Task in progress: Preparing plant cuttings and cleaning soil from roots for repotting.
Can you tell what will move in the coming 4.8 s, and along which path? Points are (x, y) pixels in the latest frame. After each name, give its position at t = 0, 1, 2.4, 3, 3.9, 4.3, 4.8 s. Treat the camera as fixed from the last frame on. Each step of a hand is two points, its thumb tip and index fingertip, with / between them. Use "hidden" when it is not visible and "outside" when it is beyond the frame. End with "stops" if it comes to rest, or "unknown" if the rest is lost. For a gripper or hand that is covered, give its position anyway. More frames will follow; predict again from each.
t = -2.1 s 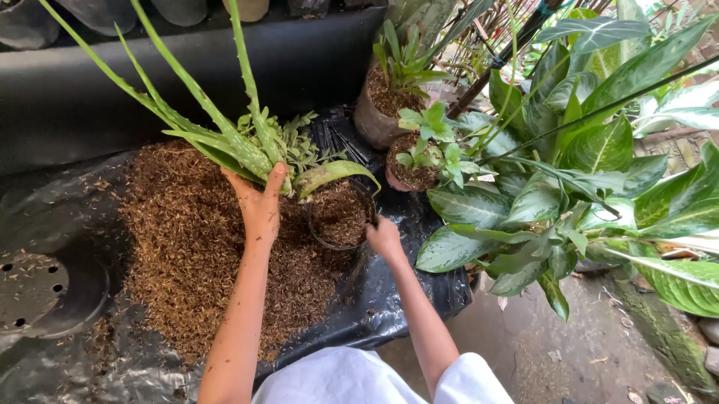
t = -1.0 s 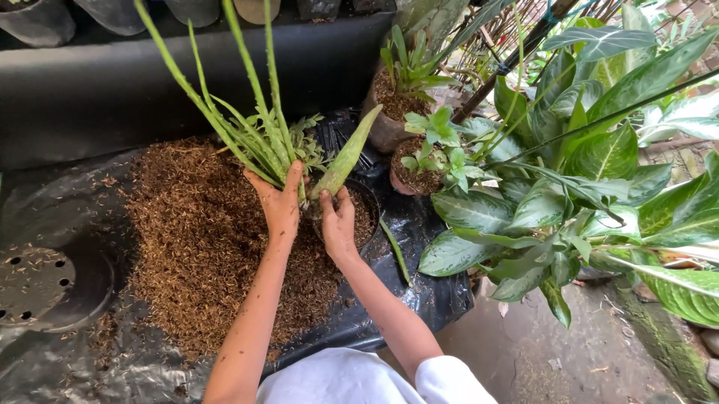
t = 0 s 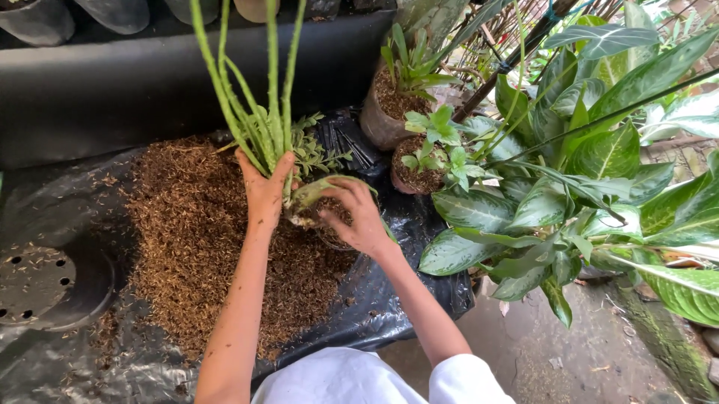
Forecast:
aloe vera plant: (270, 146) (296, 144) (303, 148) (284, 144) (290, 142) (284, 147) (280, 150)
long curved aloe leaf: (335, 182) hidden (359, 255) (355, 257) (394, 229) (402, 238) (424, 260)
left hand: (290, 155)/(249, 142) (311, 158)/(292, 150) (299, 173)/(311, 147) (278, 168)/(301, 145) (271, 164)/(298, 143) (282, 167)/(276, 144) (274, 173)/(265, 155)
right hand: (318, 211)/(319, 192) (305, 205)/(303, 200) (312, 208)/(305, 202) (322, 207)/(314, 210) (360, 188)/(361, 185) (388, 200)/(389, 198) (381, 209)/(378, 206)

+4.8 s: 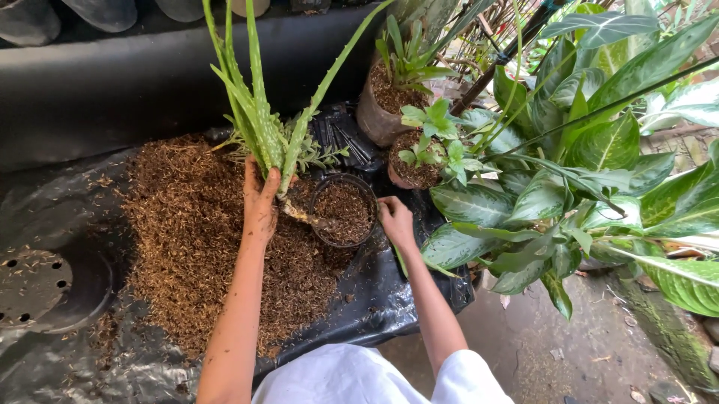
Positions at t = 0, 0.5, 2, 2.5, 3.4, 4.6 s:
aloe vera plant: (274, 148) (293, 153) (300, 167) (279, 158) (293, 167) (316, 166)
long curved aloe leaf: (422, 256) (407, 200) stops
left hand: (268, 171)/(259, 153) (292, 173)/(283, 150) (330, 177)/(296, 157) (309, 172)/(273, 161) (322, 176)/(276, 158) (333, 184)/(307, 148)
right hand: (378, 205)/(375, 202) (344, 205)/(333, 195) (309, 246)/(324, 214) (324, 224)/(334, 228) (358, 214)/(362, 219) (350, 227)/(353, 222)

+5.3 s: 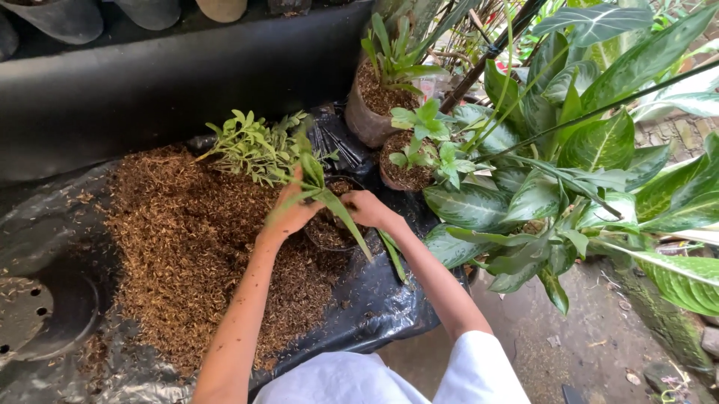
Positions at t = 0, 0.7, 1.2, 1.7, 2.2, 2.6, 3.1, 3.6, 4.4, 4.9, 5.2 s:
aloe vera plant: (315, 184) (318, 179) (302, 176) (296, 172) (261, 162) (311, 183) (322, 194) (332, 193) (327, 196) (331, 198) (320, 199)
left hand: (331, 198)/(301, 159) (333, 195)/(304, 156) (317, 192)/(291, 157) (315, 186)/(281, 159) (291, 171)/(239, 162) (334, 198)/(319, 176) (333, 210)/(321, 181) (342, 214)/(322, 180) (339, 213)/(325, 176) (349, 221)/(327, 175) (325, 214)/(312, 170)
right hand: (343, 211)/(339, 209) (334, 261)/(337, 232) (320, 259)/(350, 252) (314, 251)/(327, 234) (333, 210)/(326, 216) (354, 172)/(349, 177) (329, 208)/(335, 201) (328, 221)/(333, 205) (326, 221)/(330, 216) (321, 239)/(327, 229) (270, 286)/(275, 242)

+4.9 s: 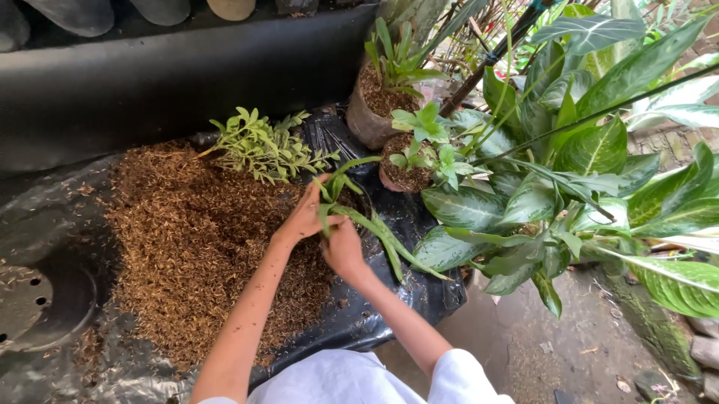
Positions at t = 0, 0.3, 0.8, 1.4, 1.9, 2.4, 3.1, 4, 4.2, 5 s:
aloe vera plant: (333, 196) (321, 198) (316, 197) (309, 187) (310, 183) (305, 180) (295, 178) (285, 172) (285, 173) (279, 178)
small black plastic pot: (343, 212) (343, 212) (343, 212) (343, 212) (335, 213) (302, 220) stops
left hand: (349, 220)/(328, 174) (326, 212)/(314, 169) (331, 214)/(323, 173) (318, 198)/(316, 177) (324, 196)/(312, 175) (325, 183)/(314, 161) (318, 186)/(279, 160) (298, 172)/(289, 153) (289, 173)/(282, 158) (291, 181)/(286, 165)
right hand: (320, 238)/(327, 229) (270, 283)/(276, 239) (274, 265)/(276, 256) (313, 236)/(324, 211) (361, 203)/(363, 194) (304, 236)/(319, 234) (311, 196)/(313, 186) (268, 220)/(267, 205) (299, 243)/(293, 231) (280, 305)/(264, 262)

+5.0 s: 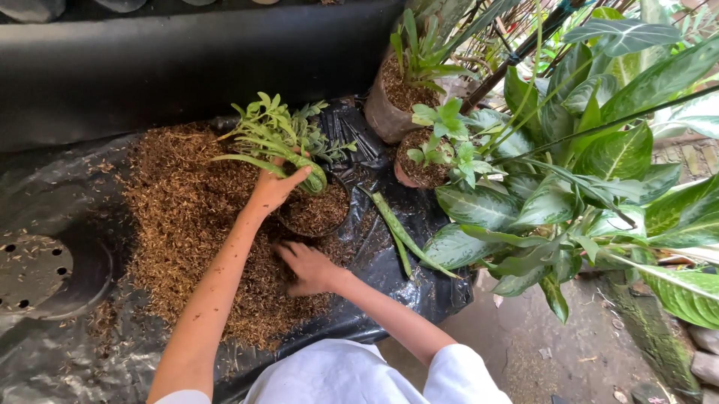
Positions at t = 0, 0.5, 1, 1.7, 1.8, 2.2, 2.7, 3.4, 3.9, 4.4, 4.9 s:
left hand: (311, 170)/(306, 154) (300, 170)/(293, 152) (315, 170)/(308, 156) (310, 165)/(301, 146) (317, 167)/(308, 147) (316, 169)/(299, 148) (309, 164)/(302, 151) (304, 174)/(299, 160) (301, 181)/(297, 172) (302, 179)/(298, 167) (307, 177)/(295, 163)
right hand: (290, 293)/(277, 250) (305, 279)/(289, 254) (310, 265)/(310, 243) (304, 230)/(304, 204) (296, 219)/(293, 201) (282, 215)/(283, 200) (326, 204)/(325, 192) (337, 193)/(326, 172) (333, 190)/(328, 180) (342, 204)/(334, 187) (287, 223)/(289, 218)

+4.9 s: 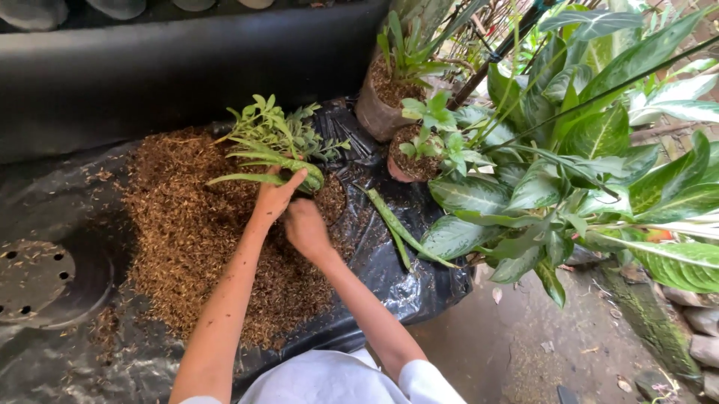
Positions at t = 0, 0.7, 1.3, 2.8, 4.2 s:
right hand: (288, 221)/(289, 216) (335, 200)/(330, 181) (328, 183)/(328, 181) (323, 229)/(326, 219) (331, 222)/(316, 208)

